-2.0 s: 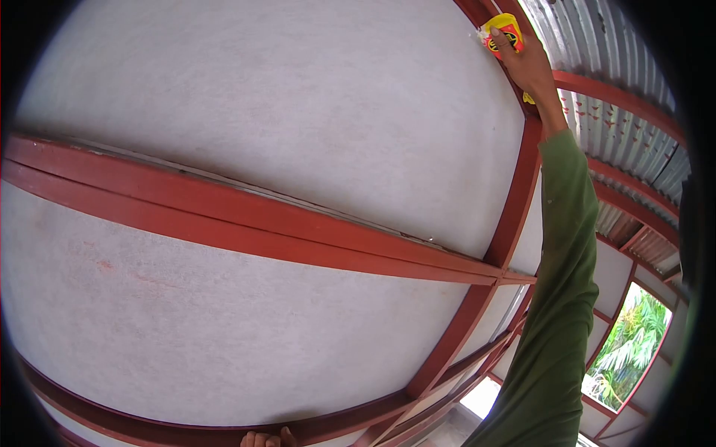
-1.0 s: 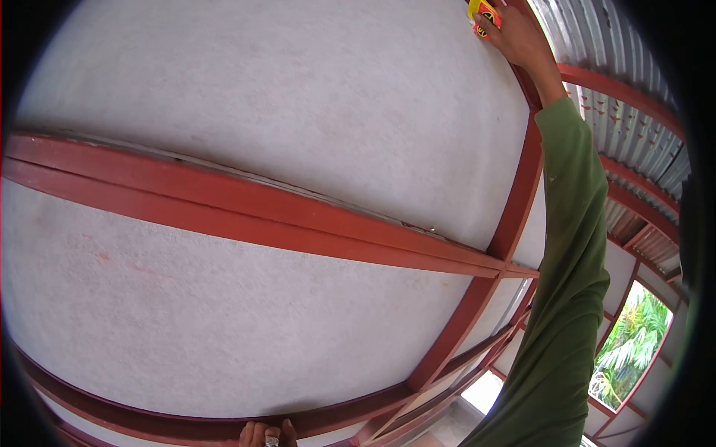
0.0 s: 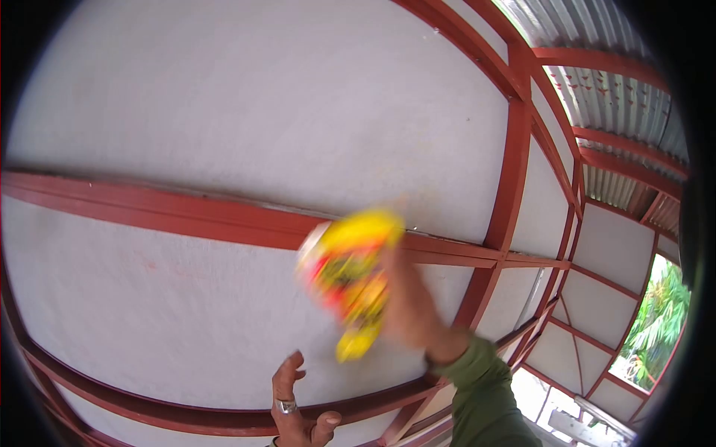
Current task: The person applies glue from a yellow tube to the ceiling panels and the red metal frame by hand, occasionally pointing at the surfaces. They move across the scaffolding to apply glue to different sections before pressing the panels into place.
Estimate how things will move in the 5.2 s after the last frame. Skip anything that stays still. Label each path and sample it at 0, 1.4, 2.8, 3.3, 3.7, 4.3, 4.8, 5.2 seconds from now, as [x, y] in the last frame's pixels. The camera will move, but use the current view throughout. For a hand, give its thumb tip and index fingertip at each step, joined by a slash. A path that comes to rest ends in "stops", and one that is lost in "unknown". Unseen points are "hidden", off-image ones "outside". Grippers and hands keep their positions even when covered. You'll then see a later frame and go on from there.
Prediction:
yellow and red glue pouch: [351, 272] [228, 339] outside outside outside outside outside outside
left hand: [345, 393]/[316, 370] [263, 354]/[262, 352] outside outside unknown
right hand: [367, 278]/[353, 273] [413, 16]/[401, 10] [428, 60]/[425, 39] [434, 56]/[426, 31] unknown

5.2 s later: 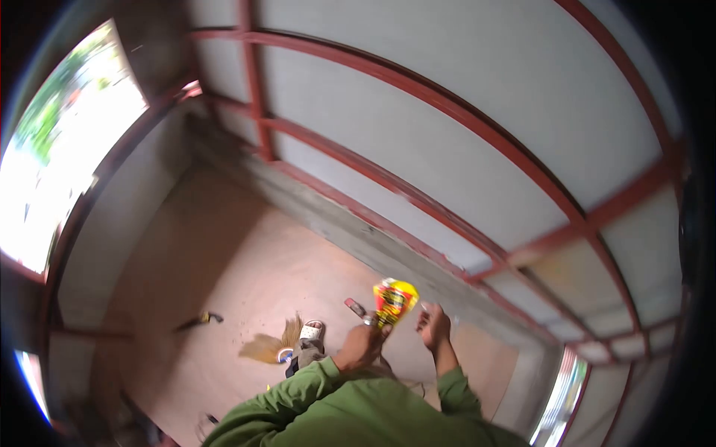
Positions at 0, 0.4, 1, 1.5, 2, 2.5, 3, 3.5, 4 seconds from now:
yellow and red glue pouch: [393, 301] [355, 279] [397, 331] [436, 379] [474, 446] outside outside outside outside
left hand: [389, 329]/[378, 322] [348, 306]/[344, 302] [383, 344]/[370, 351] [422, 383]/[407, 388] [464, 446]/[451, 443] outside outside outside unknown
right hand: [432, 304]/[422, 307] [366, 290]/[353, 297] [398, 336]/[384, 334] [438, 386]/[416, 387] outside/[470, 446] outside outside outside outside

